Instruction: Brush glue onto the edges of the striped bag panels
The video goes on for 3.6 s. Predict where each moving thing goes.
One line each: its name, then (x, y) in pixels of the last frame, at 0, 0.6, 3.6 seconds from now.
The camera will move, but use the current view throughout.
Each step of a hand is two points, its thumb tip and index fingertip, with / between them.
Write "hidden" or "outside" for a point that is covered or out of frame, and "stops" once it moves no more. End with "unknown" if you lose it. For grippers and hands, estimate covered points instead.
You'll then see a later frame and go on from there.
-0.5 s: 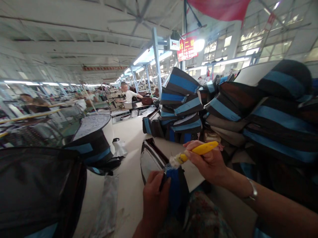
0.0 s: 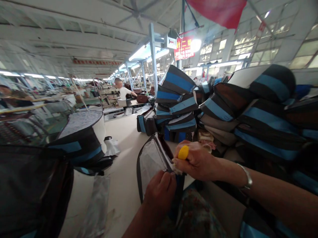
yellow-handled glue brush: (181, 156) (174, 155) hidden
royal-blue striped bag with grey lining: (158, 171) (158, 170) (133, 110)
left hand: (174, 180)/(175, 182) (172, 181)/(175, 181) (130, 114)/(128, 114)

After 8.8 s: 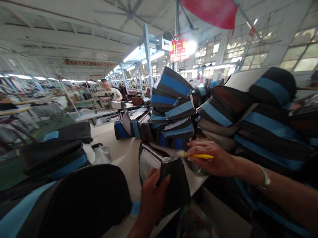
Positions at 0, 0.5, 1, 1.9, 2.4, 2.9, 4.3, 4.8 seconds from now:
yellow-handled glue brush: (196, 155) (200, 155) (191, 154) (205, 178) (173, 176) (201, 160) (230, 154) (248, 166)
blue-striped bag with floral lining: (164, 177) (162, 178) (167, 177) (167, 183) (167, 183) (168, 183) (162, 187) (156, 171)
left hand: (169, 175)/(172, 175) (165, 175)/(168, 175) (178, 187)/(182, 177) (154, 173)/(152, 169) unknown
right hand: (191, 159)/(188, 159) (193, 158)/(190, 158) (185, 157)/(191, 162) (205, 161)/(205, 167) (172, 177)/(165, 179) (204, 153)/(202, 159) (216, 155)/(219, 148) (252, 163)/(248, 162)

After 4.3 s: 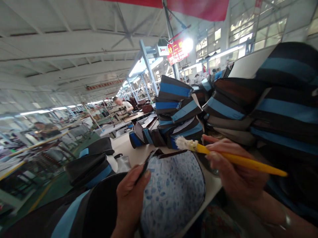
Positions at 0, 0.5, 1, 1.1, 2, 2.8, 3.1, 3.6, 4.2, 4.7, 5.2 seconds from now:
yellow-handled glue brush: (224, 156) (259, 164) (244, 165) (241, 165) (206, 153) (196, 163) (195, 168) (198, 160) (180, 217) (179, 171) (163, 157)
blue-striped bag with floral lining: (171, 190) (170, 175) (170, 177) (170, 175) (173, 183) (171, 186) (173, 187) (169, 187) (168, 203) (167, 209) (171, 211)
left hand: (151, 175)/(150, 169) (156, 162)/(152, 158) (200, 177)/(190, 170) (194, 178)/(190, 173) (182, 188)/(183, 188) (185, 195)/(189, 192) (190, 199)/(194, 200) (178, 195)/(182, 194) (153, 193)/(151, 183) (154, 196)/(151, 186) (159, 201)/(160, 188)
right hand: (212, 157)/(211, 152) (262, 160)/(258, 160) unknown

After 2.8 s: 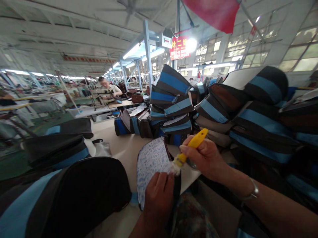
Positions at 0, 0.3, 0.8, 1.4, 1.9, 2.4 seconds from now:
yellow-handled glue brush: (189, 149) (187, 154) (192, 147) (168, 195) (171, 156) (156, 142)
blue-striped bag with floral lining: (157, 172) (158, 173) (156, 172) (153, 185) (151, 191) (155, 193)
left hand: (170, 179)/(174, 177) (175, 183)/(177, 184) (164, 179)/(168, 178) (139, 176)/(137, 167) (140, 179)/(137, 170) (144, 184)/(147, 172)
right hand: (184, 146)/(186, 153) (178, 154)/(183, 159) (184, 148)/(186, 152) (165, 188)/(164, 193) (173, 143)/(173, 150) (154, 136)/(156, 142)

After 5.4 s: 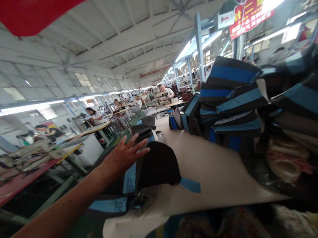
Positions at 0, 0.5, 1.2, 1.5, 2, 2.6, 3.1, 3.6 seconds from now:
yellow-handled glue brush: hidden hidden (282, 163) (228, 157) (235, 152) (245, 155) (238, 165) (230, 164)
dark bag with light-blue stripe and tab: (152, 165) (159, 152) (196, 162) (196, 166) (197, 163) (197, 162) (198, 165) (198, 166)
left hand: (134, 155)/(152, 153) (160, 136)/(161, 136) (196, 168)/(193, 162) (208, 174)/(209, 169) (208, 168)/(210, 162) (206, 168)/(207, 161) (209, 170)/(211, 165) (212, 176)/(215, 174)

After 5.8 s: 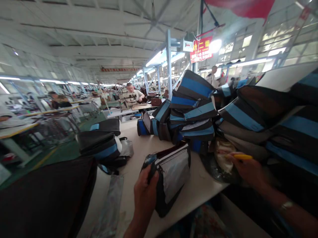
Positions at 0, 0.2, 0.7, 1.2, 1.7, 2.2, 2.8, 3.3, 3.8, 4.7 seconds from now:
yellow-handled glue brush: hidden (229, 149) (195, 151) (183, 144) (210, 130) (231, 153) (232, 155) (190, 161) (194, 162) (187, 164)
dark bag with light-blue stripe and tab: (169, 175) (176, 185) (179, 196) (180, 195) (170, 178) (154, 168) (154, 168) (160, 180) (160, 181) (164, 182)
left hand: (157, 172)/(154, 164) (162, 173)/(162, 164) (164, 179)/(165, 169) (165, 180)/(165, 174) (147, 168)/(148, 161) (148, 174)/(138, 169) (175, 173)/(173, 167) (163, 187)/(164, 180) (161, 189)/(163, 180) (180, 195)/(184, 192)

